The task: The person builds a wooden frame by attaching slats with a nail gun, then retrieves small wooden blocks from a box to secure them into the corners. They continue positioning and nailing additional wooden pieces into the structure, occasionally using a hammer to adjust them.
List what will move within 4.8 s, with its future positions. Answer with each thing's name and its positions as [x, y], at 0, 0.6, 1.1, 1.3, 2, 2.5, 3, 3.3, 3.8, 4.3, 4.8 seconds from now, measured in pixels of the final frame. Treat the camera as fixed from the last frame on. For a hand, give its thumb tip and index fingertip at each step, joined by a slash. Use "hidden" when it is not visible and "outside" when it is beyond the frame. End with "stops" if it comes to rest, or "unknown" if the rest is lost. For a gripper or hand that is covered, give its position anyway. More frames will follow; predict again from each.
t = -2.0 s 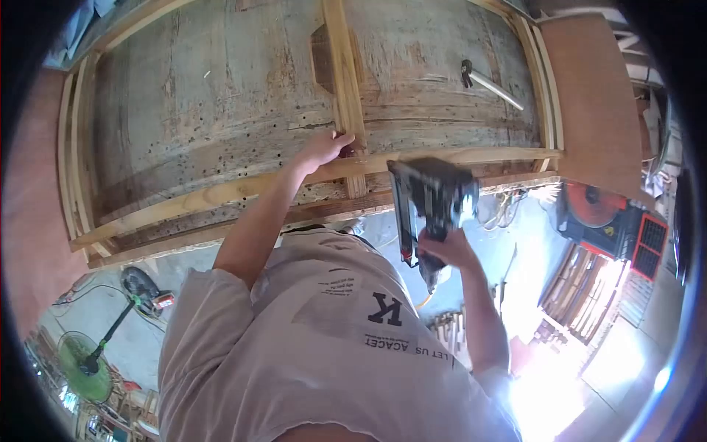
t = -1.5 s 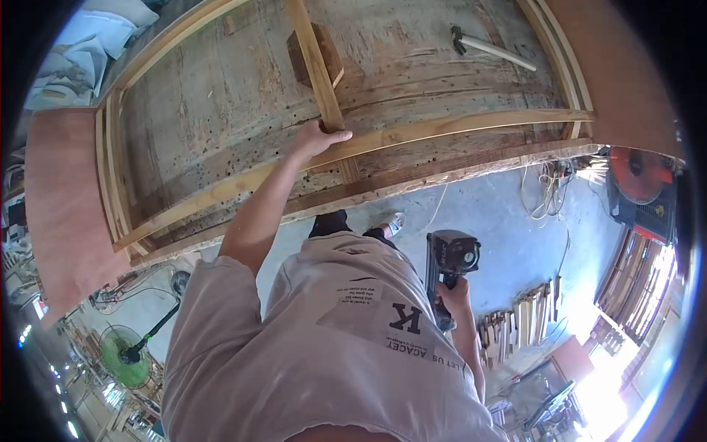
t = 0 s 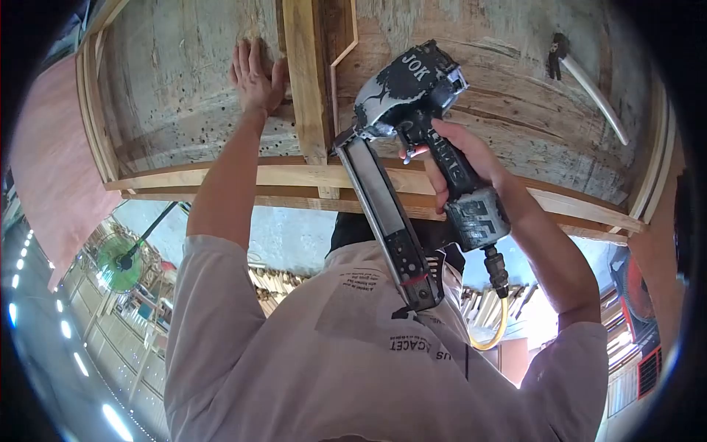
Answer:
black pneumatic nail gun: [420, 138] [449, 148] [485, 147] [478, 141] [410, 196] [469, 145] [221, 95] [216, 115] [218, 117] [220, 108] [219, 111]
left hand: [282, 61]/[256, 40] [198, 146]/[202, 132] [329, 147]/[292, 131] [323, 154]/[296, 131] [294, 147]/[311, 141] [188, 140]/[193, 139] [164, 145]/[167, 143] stops
right hand: [435, 119]/[407, 155] [466, 135]/[451, 178] [498, 142]/[489, 156] [483, 151]/[479, 159] [390, 223]/[405, 214] [466, 150]/[504, 168] [228, 110]/[255, 62] [230, 120]/[215, 89] [227, 112]/[217, 88] stops

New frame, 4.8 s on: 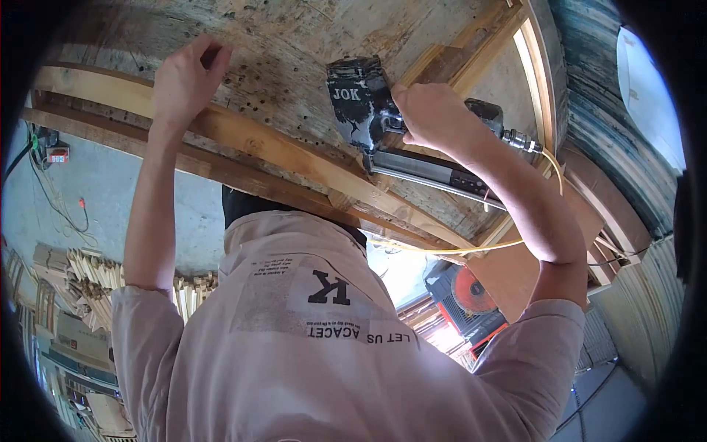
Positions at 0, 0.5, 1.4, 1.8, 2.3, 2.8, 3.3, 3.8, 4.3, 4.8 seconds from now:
black pneumatic nail gun: [390, 117] [422, 123] [384, 304] [446, 291] [488, 205] [469, 181] stops
left hand: [229, 48]/[217, 52] [238, 54]/[227, 58] [398, 187]/[388, 174] [380, 191]/[376, 164] [269, 232]/[256, 231] [251, 299]/[241, 298] [230, 317]/[221, 310] [258, 337]/[247, 336] [304, 359]/[295, 358] [341, 342]/[341, 341]
right hand: [411, 135]/[410, 105] [431, 152]/[445, 118] [375, 305]/[377, 304] [436, 297]/[436, 295] [483, 217]/[497, 207] [415, 254]/[423, 247] [290, 348]/[283, 348] [282, 367]/[273, 367] [292, 370]/[284, 370] [311, 364]/[310, 363]

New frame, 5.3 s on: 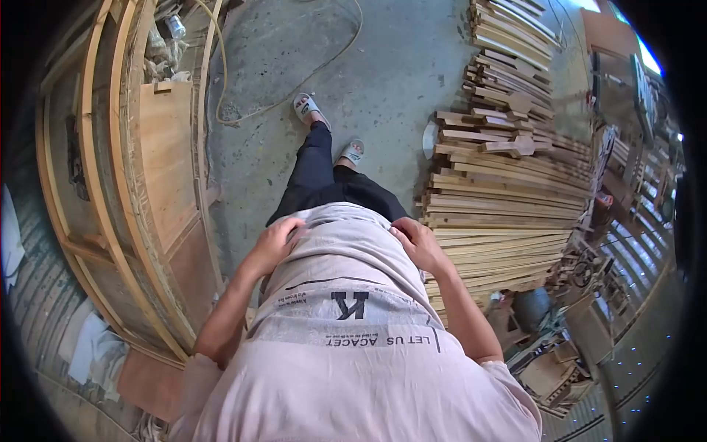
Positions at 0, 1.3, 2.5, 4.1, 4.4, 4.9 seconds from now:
small wooden block: outside outside outside [156, 121] [125, 258] [124, 281]
left hand: [305, 232]/[302, 226] outside outside [153, 150]/[153, 145] [129, 250]/[138, 247] [133, 270]/[136, 279]
right hand: [394, 232]/[394, 228] [367, 34]/[374, 43] outside [171, 123]/[176, 123] [140, 229]/[142, 225] [104, 225]/[111, 224]

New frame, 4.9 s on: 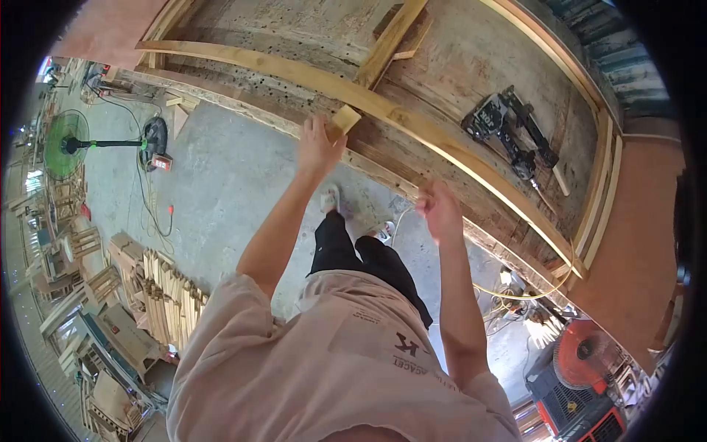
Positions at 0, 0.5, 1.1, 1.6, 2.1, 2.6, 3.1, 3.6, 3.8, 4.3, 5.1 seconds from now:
small wooden block: [342, 123] [330, 104] [332, 103] [334, 103] [336, 101] [337, 105] [337, 106] [338, 104] [343, 101] [345, 108] [343, 111]
left hand: [343, 133]/[328, 123] [346, 129]/[331, 115] [348, 125]/[333, 109] stops
right hand: [437, 184]/[427, 187] [443, 137]/[429, 141] [441, 136]/[429, 140] [441, 135]/[429, 139] [441, 138]/[430, 140] [441, 137]/[430, 141] [442, 137]/[431, 141] [443, 139]/[432, 143] [442, 142]/[425, 142] [435, 137]/[420, 135] [435, 136]/[420, 137]

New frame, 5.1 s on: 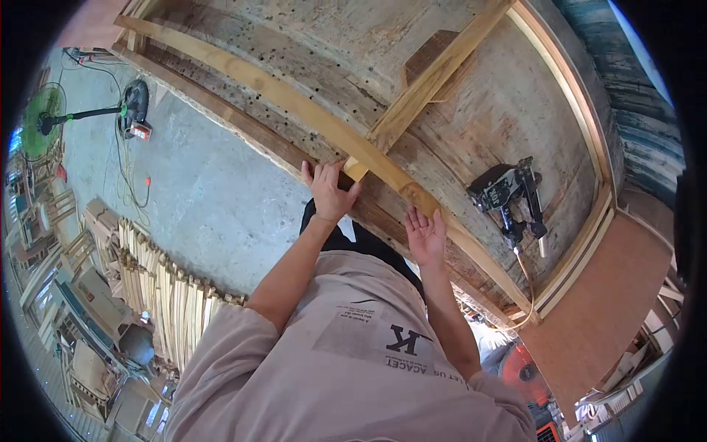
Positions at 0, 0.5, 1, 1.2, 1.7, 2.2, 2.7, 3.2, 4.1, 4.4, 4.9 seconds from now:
black pneumatic nail gun: [506, 197] [509, 198] [501, 190] [500, 191] [507, 197] [532, 248] [397, 273] [399, 234] [403, 229] [396, 217] [392, 217]
left hand: [358, 181]/[345, 162] [358, 188]/[342, 167] [366, 101]/[352, 93] [372, 121]/[349, 122] [365, 122]/[348, 125] [362, 133]/[359, 130] [322, 85]/[308, 85] [320, 85]/[305, 85] stops
right hand: [439, 212]/[424, 204] [522, 207]/[523, 199] [502, 215]/[528, 194] [499, 214]/[526, 190] [481, 190]/[503, 170] [502, 251]/[516, 246] [359, 287]/[362, 293] [356, 249]/[366, 243] [348, 239]/[357, 235] [339, 227]/[348, 218] [333, 222]/[341, 226]

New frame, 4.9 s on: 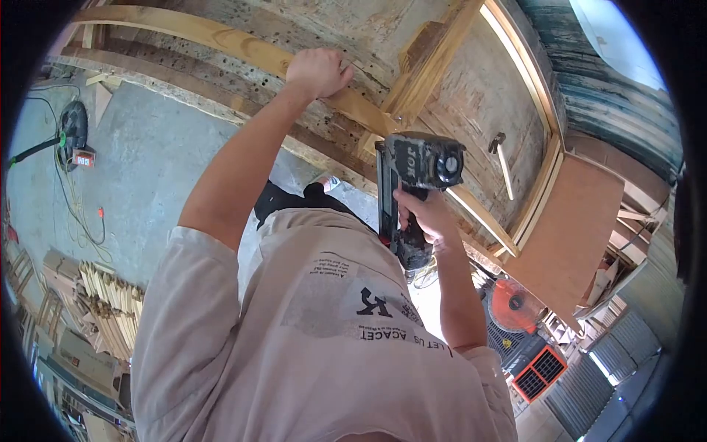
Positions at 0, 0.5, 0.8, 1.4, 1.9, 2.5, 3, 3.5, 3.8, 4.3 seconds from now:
black pneumatic nail gun: [416, 185] [428, 196] [422, 192] [420, 195] [416, 188] [420, 184] [436, 192] [497, 160] [470, 150] [463, 137]
left hand: [352, 69]/[332, 67] [351, 70]/[332, 67] [351, 69]/[332, 67] [350, 70]/[331, 67] [352, 70]/[332, 66] [351, 69]/[332, 66] [351, 68]/[332, 65] [342, 47]/[317, 51] [338, 47]/[315, 52] [334, 47]/[314, 52]
right hand: [397, 195]/[402, 197] [410, 207]/[411, 203] [402, 200]/[404, 199] [402, 205]/[405, 204] [398, 199]/[403, 202] [402, 195]/[404, 193] [424, 210]/[432, 212] [508, 166]/[496, 146] [481, 148]/[470, 136] [472, 137]/[459, 127]

